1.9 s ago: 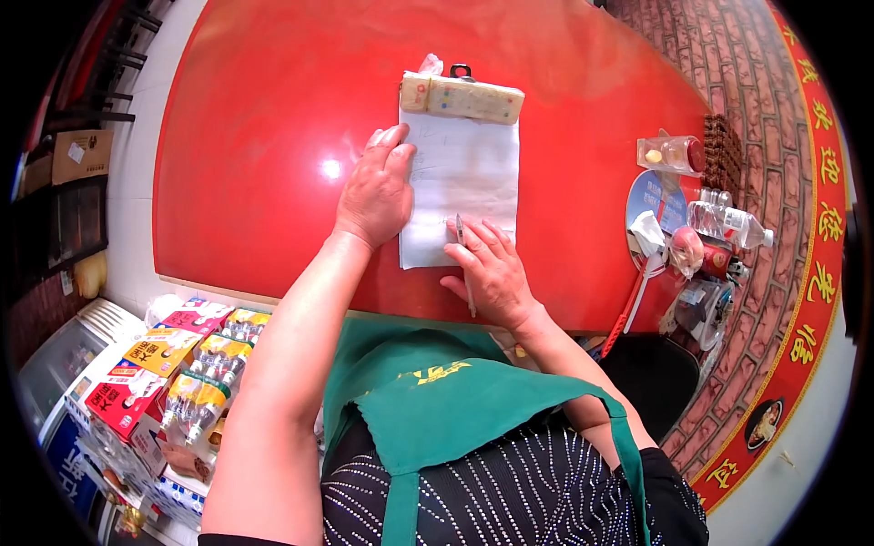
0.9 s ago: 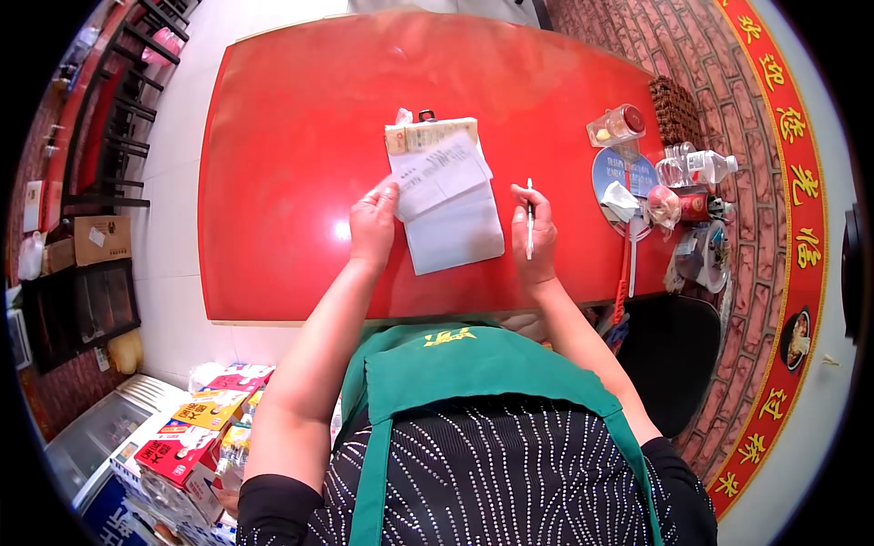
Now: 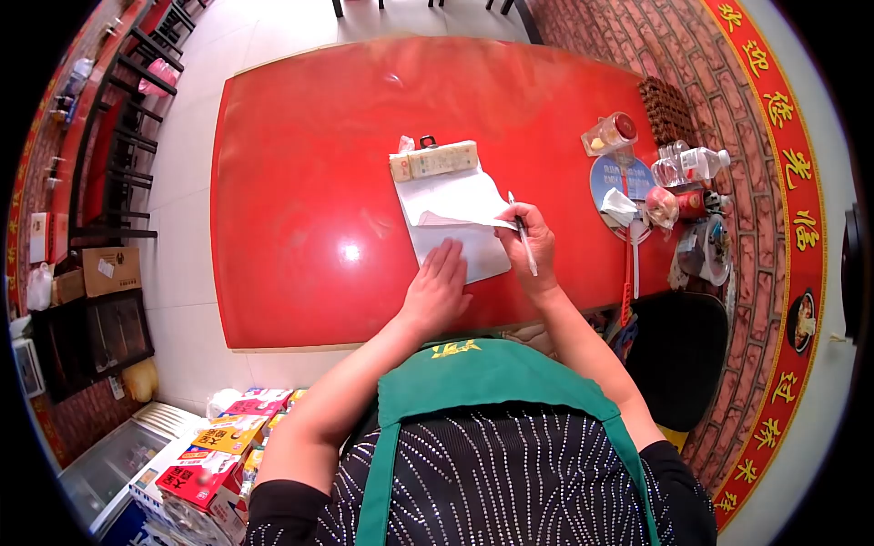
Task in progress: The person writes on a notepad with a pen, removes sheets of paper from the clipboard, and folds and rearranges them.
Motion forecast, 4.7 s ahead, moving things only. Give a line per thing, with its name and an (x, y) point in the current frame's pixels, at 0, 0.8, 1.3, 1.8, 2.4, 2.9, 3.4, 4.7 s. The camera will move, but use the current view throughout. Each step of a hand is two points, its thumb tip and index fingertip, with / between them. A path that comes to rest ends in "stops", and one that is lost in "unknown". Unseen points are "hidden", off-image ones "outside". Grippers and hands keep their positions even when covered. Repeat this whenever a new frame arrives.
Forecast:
pen with black grip: (523, 235) (583, 289) (500, 274) (476, 272) (477, 271) (531, 209) stops
plastic-wrapped remote control: (434, 161) (434, 161) (443, 160) (444, 176) (433, 193) (350, 211) stops
stack of white papers: (464, 246) (464, 246) (464, 246) (464, 246) (464, 246) (464, 246) (456, 224) (474, 266)
white sheet of paper: (457, 202) (545, 223) (550, 206) stops
left hand: (465, 291)/(465, 256) (469, 282)/(457, 231) (421, 164)/(426, 139) (424, 193)/(426, 184) (413, 210)/(414, 193) (376, 219)/(379, 205) (422, 256)/(417, 251) (429, 175)/(414, 175)
right hand: (498, 223)/(506, 217) (573, 274)/(572, 269) (490, 264)/(492, 251) (471, 285)/(470, 256) (473, 282)/(472, 255) (546, 216)/(534, 191) (495, 231)/(501, 227) (518, 288)/(520, 285)

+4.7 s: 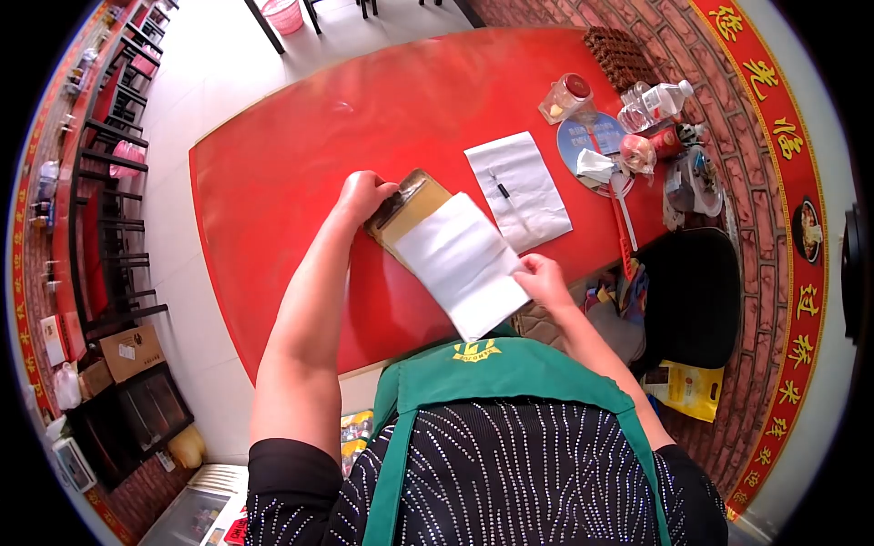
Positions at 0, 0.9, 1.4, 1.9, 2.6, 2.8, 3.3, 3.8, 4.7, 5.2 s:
stack of white papers: (463, 265) (478, 242) (486, 252) (514, 247) (471, 244) (475, 231) (492, 255) (483, 267) (475, 276) (471, 249)
small printed paper slip: hidden hidden (460, 300) (380, 271) (354, 303) stops
left hand: (398, 190)/(386, 193) (428, 241)/(427, 228) (426, 240)/(397, 210) (374, 272)/(370, 250) (419, 252)/(416, 238) (422, 244)/(418, 236) (430, 264)/(436, 240) (433, 273)/(440, 263) (426, 285)/(430, 270) (425, 252)/(426, 243)
right hand: (513, 273)/(514, 269) (524, 253)/(520, 239) (528, 251)/(520, 241) (568, 254)/(562, 241) (521, 252)/(515, 238) (517, 250)/(510, 235) (542, 246)/(527, 234) (517, 272)/(509, 256) (522, 273)/(511, 256) (511, 263)/(504, 249)

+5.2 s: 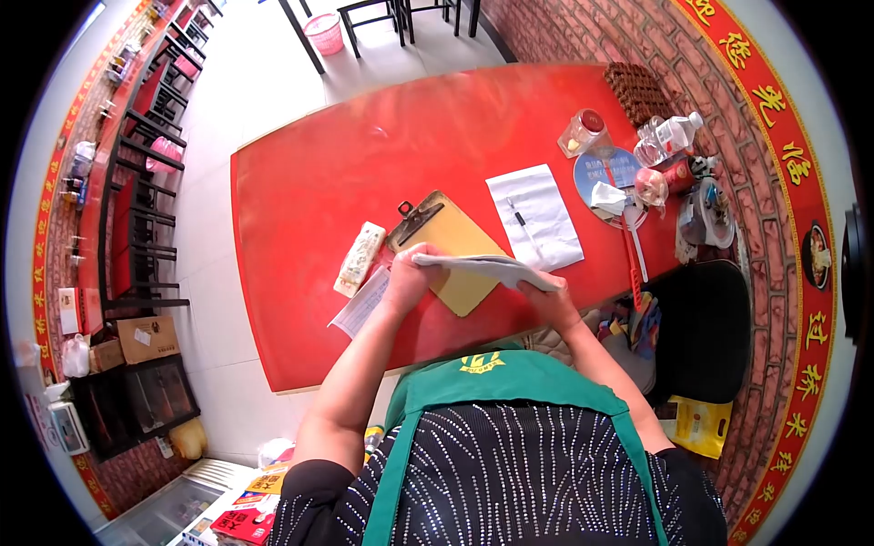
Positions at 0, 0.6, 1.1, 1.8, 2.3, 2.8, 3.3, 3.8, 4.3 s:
wooden clipboard: (447, 247) (443, 245) (445, 253) (445, 253) (444, 248) (445, 246) (445, 246) (446, 246) (461, 234)
stack of white papers: (485, 269) (478, 263) (494, 260) (493, 264) (483, 266) (459, 253) (457, 250) (458, 250) (464, 239)
left hand: (442, 268)/(443, 261) (419, 213)/(401, 211) (446, 240)/(455, 223) (442, 246)/(451, 235) (421, 212)/(402, 206) (406, 201)/(404, 206) (408, 200)/(404, 206) (407, 202)/(404, 207) (433, 176)/(426, 166)
right hand: (520, 284)/(515, 271) (511, 284)/(508, 277) (534, 279)/(530, 272) (532, 281)/(529, 270) (514, 291)/(512, 288) (495, 277)/(492, 272) (489, 277)/(489, 265) (489, 275)/(491, 263) (477, 284)/(471, 287)

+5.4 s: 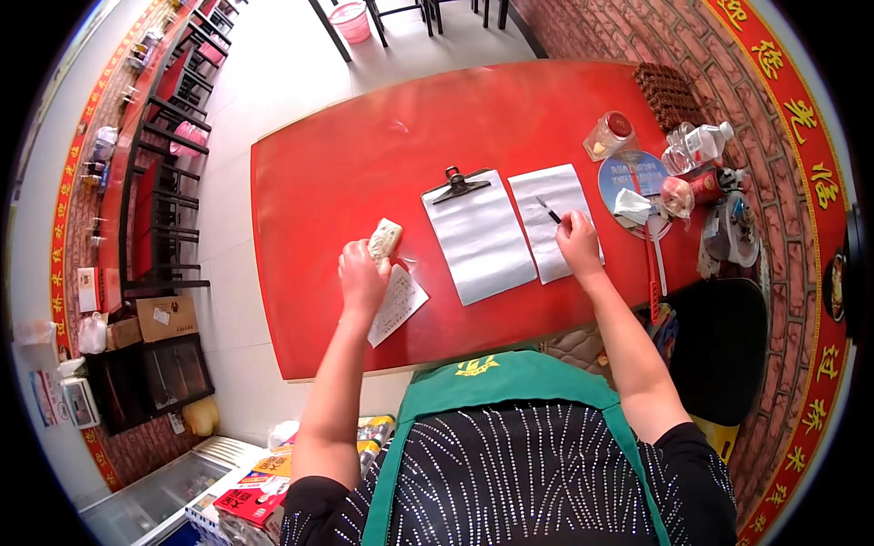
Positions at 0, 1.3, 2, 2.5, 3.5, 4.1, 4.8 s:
pen with black grip: (557, 220) (601, 237) (618, 245) (562, 260) (519, 245) (521, 244) (548, 252)
plastic-wrapped remote control: (380, 246) (470, 183) (461, 190) stops
white sheet of paper: (556, 221) (556, 221) (566, 231) (500, 261) (483, 255) stops
left hand: (380, 258)/(371, 248) (468, 202)/(470, 179) (560, 266)/(561, 265) (482, 303)/(484, 319) (474, 297)/(462, 305) (469, 299)/(456, 309) (350, 294)/(348, 289)
right hand: (559, 223)/(561, 221) (596, 242)/(603, 239) (599, 250)/(597, 252) (549, 273)/(551, 274) (519, 249)/(518, 240) (518, 257)/(526, 239) (534, 260)/(540, 247)

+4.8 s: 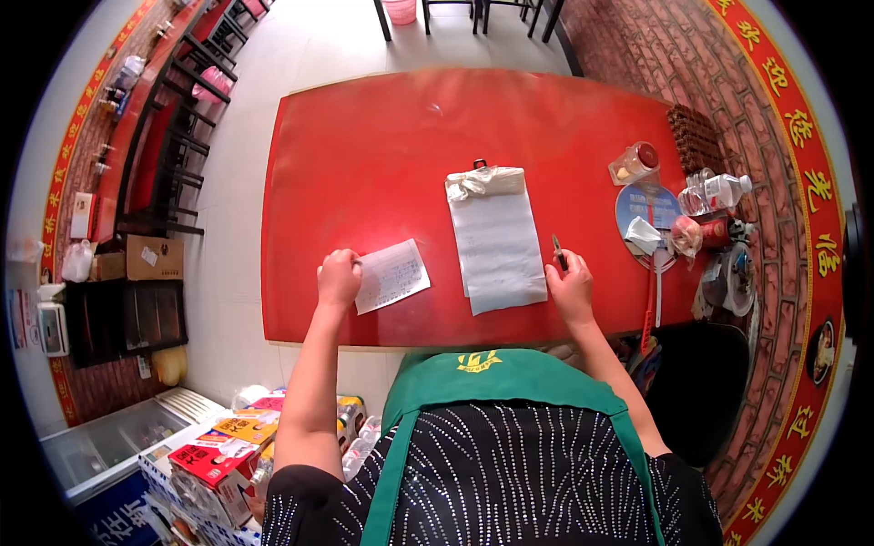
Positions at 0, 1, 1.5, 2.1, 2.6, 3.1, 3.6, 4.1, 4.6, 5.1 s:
pen with black grip: (561, 259) (553, 264) (544, 249) (546, 243) (546, 231) (548, 238) (592, 251) (595, 247) (611, 232) (567, 213)
plastic-wrapped remote control: (485, 183) (485, 183) (485, 183) (485, 183) (485, 183) (489, 183) (558, 183) stops
wooden clipboard: (493, 235) (493, 235) (493, 235) (493, 235) (493, 233) (494, 231) (551, 231) (559, 227) (567, 232) (567, 232)
white sheet of paper: (498, 253) (498, 245) (500, 256) (500, 254) (500, 253) (500, 252) (552, 249) (561, 246) (569, 249) (569, 249)
left hand: (355, 264)/(353, 258) (497, 310)/(505, 302) (481, 294)/(480, 293) (472, 267)/(481, 260) (465, 257)/(474, 250) (463, 248)/(452, 233) (521, 242)/(517, 221) (528, 239)/(526, 216) (535, 248)/(531, 226) (515, 257)/(516, 236)
right hand: (547, 265)/(555, 253) (534, 266)/(533, 271) (536, 262)/(528, 252) (532, 250)/(538, 251) (535, 240)/(543, 237) (534, 247)/(543, 249) (576, 257)/(589, 258) (585, 249)/(596, 251) (605, 234)/(614, 241) (593, 238)/(594, 226)

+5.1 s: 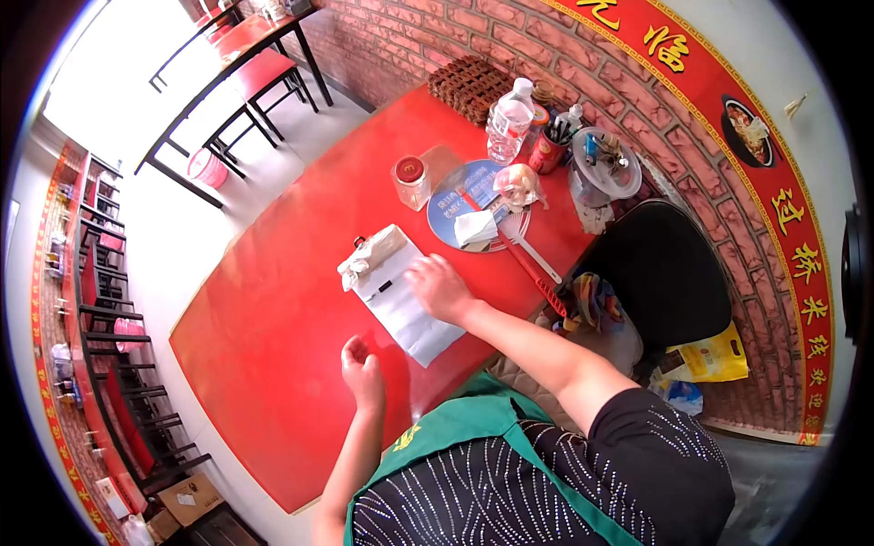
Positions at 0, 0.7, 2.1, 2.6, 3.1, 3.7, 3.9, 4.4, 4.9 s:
left hand: (369, 355)/(359, 337) (391, 393)/(391, 382) (388, 416)/(390, 408) (490, 376)/(478, 364) (410, 447)/(374, 413) outside outside outside outside
right hand: (416, 286)/(410, 274) (531, 268)/(530, 258) (376, 329)/(367, 305) (453, 346)/(419, 349) (378, 436)/(351, 453) outside outside outside outside

